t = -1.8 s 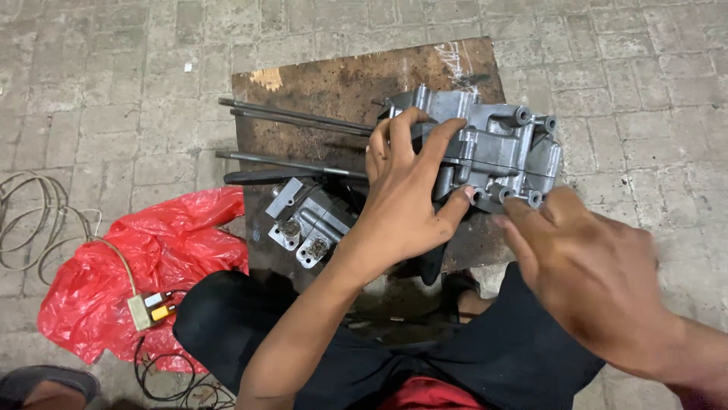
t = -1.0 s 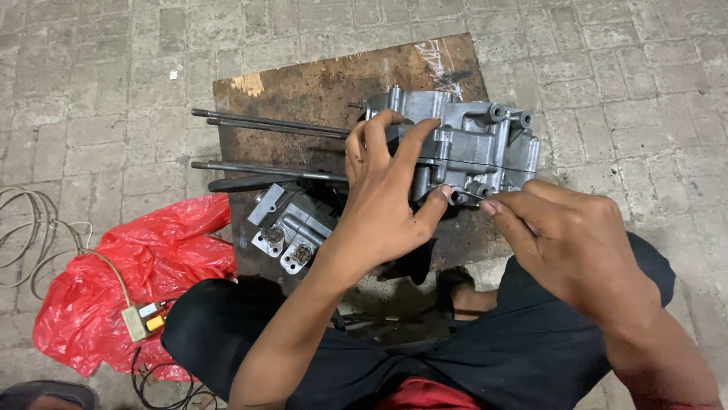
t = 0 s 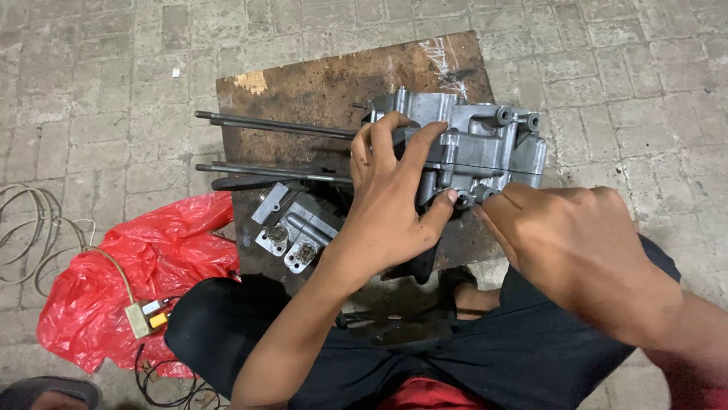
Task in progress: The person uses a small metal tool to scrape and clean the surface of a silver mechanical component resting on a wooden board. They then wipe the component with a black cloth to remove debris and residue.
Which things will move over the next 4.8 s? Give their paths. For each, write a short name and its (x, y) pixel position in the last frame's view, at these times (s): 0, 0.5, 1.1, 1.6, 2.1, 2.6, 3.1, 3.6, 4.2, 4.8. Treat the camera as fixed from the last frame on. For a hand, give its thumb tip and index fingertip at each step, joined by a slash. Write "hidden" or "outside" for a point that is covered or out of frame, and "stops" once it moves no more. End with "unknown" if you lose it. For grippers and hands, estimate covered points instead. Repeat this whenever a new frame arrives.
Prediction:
small flat metal scraper blade: (473, 203) (474, 204) (475, 199) (482, 238) (479, 205) (471, 200) (495, 217) (469, 210) (469, 210) (478, 213)
right hand: (492, 210)/(516, 223) (501, 213)/(513, 216) (499, 212)/(503, 219) (510, 239)/(512, 245) (503, 221)/(499, 220) (493, 212)/(503, 222) (510, 231)/(517, 233) (490, 226)/(489, 206) (495, 230)/(475, 200) (495, 233)/(472, 203)

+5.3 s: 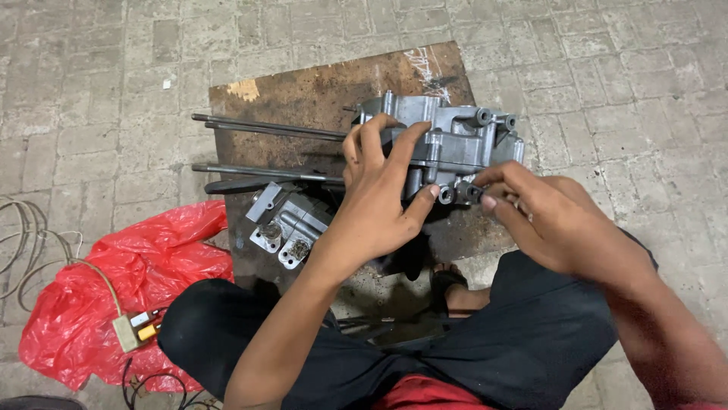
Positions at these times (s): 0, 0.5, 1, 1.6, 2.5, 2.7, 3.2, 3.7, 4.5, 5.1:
small flat metal scraper blade: (480, 191) (471, 188) (440, 205) (479, 186) (452, 240) (451, 242) (448, 234) (573, 147) (451, 206) (437, 198)
left hand: (430, 189)/(424, 127) (427, 191)/(424, 127) (425, 190)/(424, 128) (424, 195)/(421, 129) (429, 193)/(424, 128) (427, 193)/(424, 128) (428, 193)/(426, 130) (429, 193)/(425, 127) (430, 196)/(426, 128) (415, 207)/(425, 129)
right hand: (491, 210)/(482, 188) (461, 210)/(465, 195) (464, 214)/(467, 196) (485, 196)/(484, 184) (473, 202)/(455, 189) (472, 200)/(475, 201) (464, 203)/(469, 201) (538, 146)/(555, 133) (457, 217)/(472, 197) (450, 212)/(469, 199)

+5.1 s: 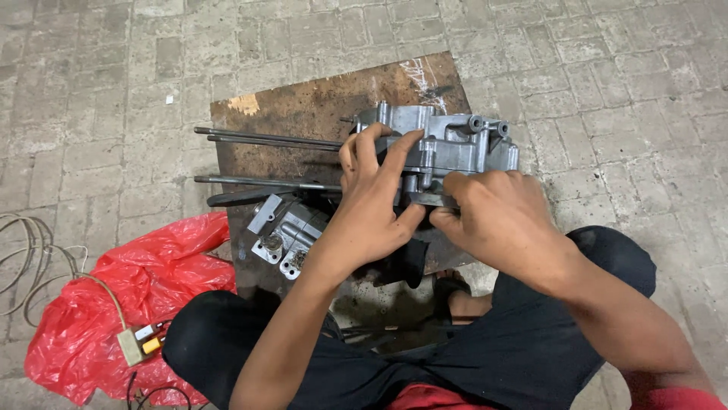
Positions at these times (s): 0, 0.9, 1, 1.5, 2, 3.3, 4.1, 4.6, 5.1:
silver engine crankcase with long studs: (433, 155) (433, 156) (437, 155) (452, 166) (452, 167) (451, 161) stops
small flat metal scraper blade: (432, 200) (530, 130) (538, 134) (538, 149) (474, 201) (410, 259) hidden hidden hidden
black cloth: (402, 264) (402, 264) (402, 264) (402, 264) (402, 264) (402, 264) (398, 250) (393, 252) (431, 242)
left hand: (410, 210)/(417, 134) (427, 197)/(421, 133) (427, 194)/(421, 133) (418, 201)/(417, 135) (420, 204)/(424, 143) (425, 195)/(423, 132) (421, 197)/(419, 135) (420, 198)/(418, 135) (408, 211)/(419, 213)
right hand: (445, 214)/(463, 200) (522, 141)/(510, 157) (529, 144)/(511, 156) (531, 163)/(516, 155) (493, 216)/(486, 200) (418, 266)/(407, 260) (437, 265)/(434, 256) (416, 281)/(413, 254) (452, 233)/(452, 237)

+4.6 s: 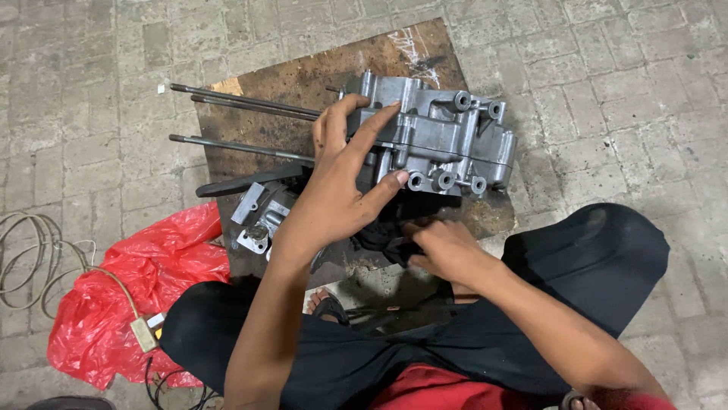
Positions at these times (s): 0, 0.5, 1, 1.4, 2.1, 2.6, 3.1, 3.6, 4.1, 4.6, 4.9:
small flat metal scraper blade: hidden hidden hidden (435, 203) (488, 183) (478, 243) hidden hidden hidden (419, 205) (450, 212)
black cloth: (392, 233) (418, 220) (426, 208) (415, 203) (448, 200) (414, 242) (404, 238) (434, 221) (430, 227) (393, 230) (406, 229)
left hand: (405, 175)/(397, 107) (392, 189)/(403, 190) (417, 192)/(405, 194) (413, 182)/(401, 193) (414, 216)/(421, 203) (418, 214)/(415, 196) (415, 213)/(414, 194) (426, 214)/(416, 193) (412, 192)/(403, 189) (421, 196)/(395, 194) (422, 212)/(404, 204)
right hand: (416, 262)/(413, 234) (442, 210)/(442, 214) (455, 196)/(463, 206) (452, 220)/(452, 211) (486, 191)/(511, 189) (445, 236)/(452, 233) (427, 251)/(430, 237) (460, 201)/(456, 183) (503, 204)/(470, 179) (425, 218)/(423, 237) (438, 217)/(437, 206)

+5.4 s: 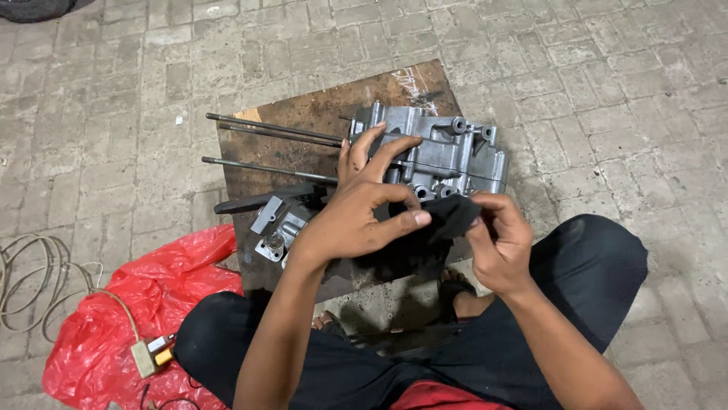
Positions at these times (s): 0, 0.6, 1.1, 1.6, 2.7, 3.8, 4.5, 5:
black cloth: (441, 225) (515, 231) (450, 193) (445, 197) (465, 204) (455, 209) (439, 222) (443, 224)
left hand: (428, 221)/(412, 222) (429, 228)/(410, 213) (429, 230)/(407, 212) (418, 233)/(406, 213) (385, 205)/(403, 194) (429, 208)/(410, 210) (419, 211)/(413, 203) (429, 214)/(421, 210)
right hand: (464, 220)/(468, 205) (553, 169)/(507, 170) (474, 185)/(460, 176) (465, 187)/(462, 186) (453, 179)/(457, 181) (442, 220)/(443, 215) (443, 229)/(440, 185) (442, 234)/(442, 233)

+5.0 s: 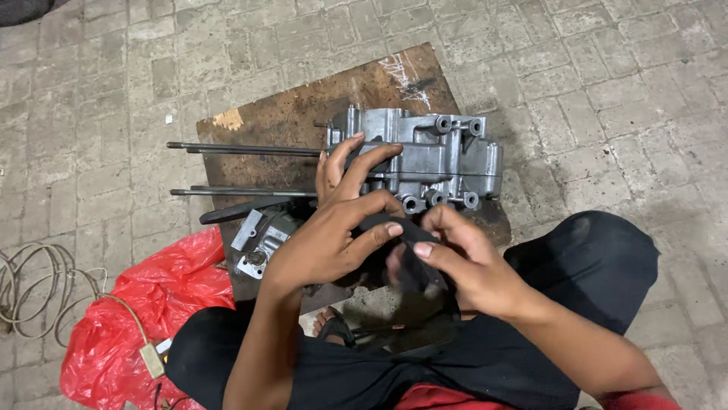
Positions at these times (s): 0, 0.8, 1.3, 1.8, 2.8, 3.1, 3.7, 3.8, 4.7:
silver engine crankcase with long studs: (415, 158) (416, 154) (416, 152) (412, 153) (411, 154) (411, 154) (407, 153) (405, 154) (394, 156)
black cloth: (412, 248) (443, 235) (405, 244) (404, 234) (407, 234) (410, 235) (456, 191) (440, 187) (449, 178)
left hand: (403, 231)/(397, 224) (393, 209)/(388, 203) (396, 205)/(388, 202) (400, 224)/(393, 216) (396, 240)/(398, 225) (397, 238)/(392, 230) (403, 239)/(379, 234) (399, 242)/(378, 236) (414, 233)/(381, 216)
right hand: (421, 248)/(422, 246) (472, 279)/(453, 241) (415, 247)/(416, 199) (435, 244)/(414, 214) (410, 239)/(399, 207) (410, 239)/(402, 212) (465, 192)/(454, 176) (455, 190)/(446, 174) (447, 187)/(435, 169)

